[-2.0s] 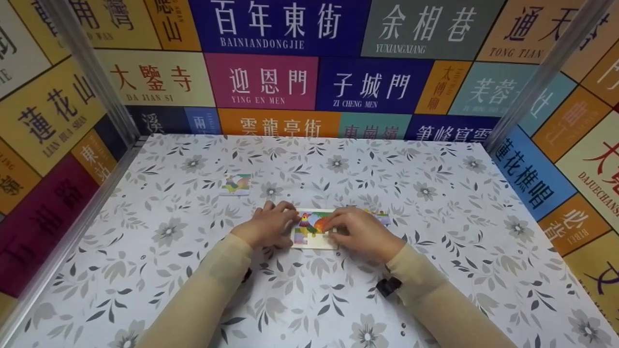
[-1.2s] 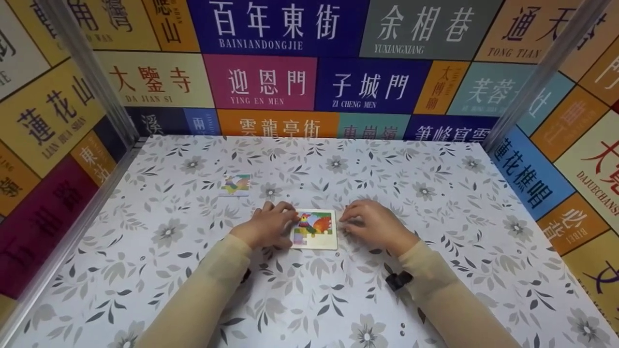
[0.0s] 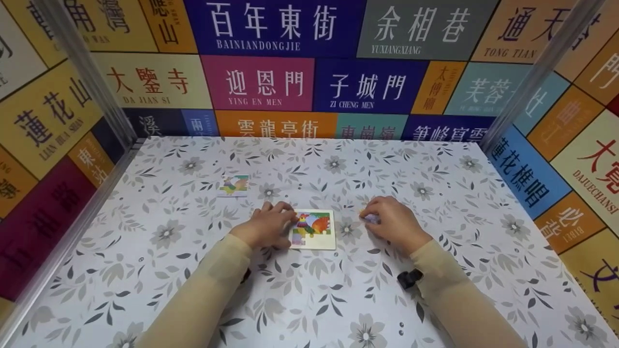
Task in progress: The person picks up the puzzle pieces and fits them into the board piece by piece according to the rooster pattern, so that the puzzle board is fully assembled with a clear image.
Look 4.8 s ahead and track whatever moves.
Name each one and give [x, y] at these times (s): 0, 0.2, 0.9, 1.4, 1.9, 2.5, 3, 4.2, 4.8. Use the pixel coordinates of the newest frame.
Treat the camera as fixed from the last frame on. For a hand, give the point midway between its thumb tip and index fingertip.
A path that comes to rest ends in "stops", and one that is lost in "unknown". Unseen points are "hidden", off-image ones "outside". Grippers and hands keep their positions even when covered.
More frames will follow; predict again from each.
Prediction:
yellow and purple puzzle piece: [369, 217] [370, 217] [369, 216] [368, 217] [361, 220] [351, 225] [343, 227] [320, 237] [314, 238]
right hand: [369, 216] [370, 215] [371, 215] [371, 216] [366, 221] [360, 224] [352, 228] [330, 238] [323, 240]

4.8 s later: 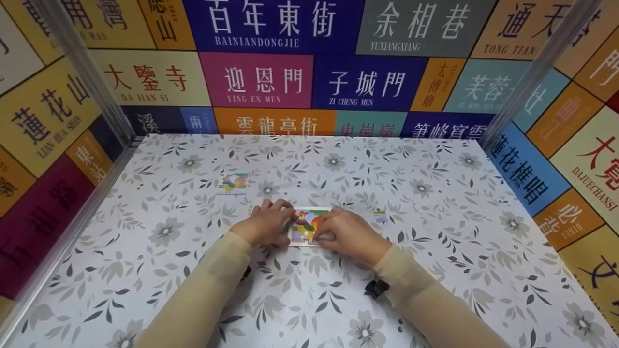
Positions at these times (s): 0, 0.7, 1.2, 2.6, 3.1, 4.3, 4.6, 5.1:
right hand: [322, 237] [318, 236] [318, 237] [361, 220] [377, 216] [387, 211] stops

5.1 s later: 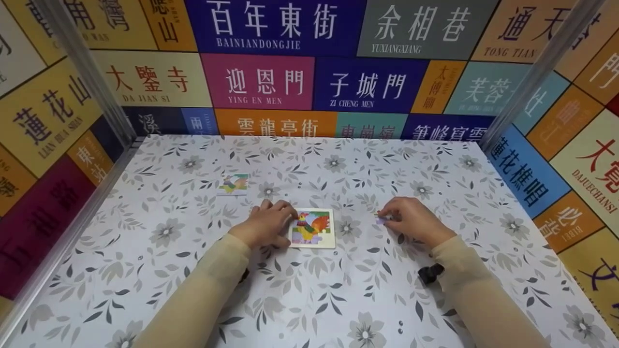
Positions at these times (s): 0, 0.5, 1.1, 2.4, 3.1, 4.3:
purple and green puzzle piece: [383, 218] [383, 218] [376, 220] [350, 234] [335, 237] [326, 238]
right hand: [387, 215] [387, 217] [379, 221] [356, 234] [344, 238] [332, 238]

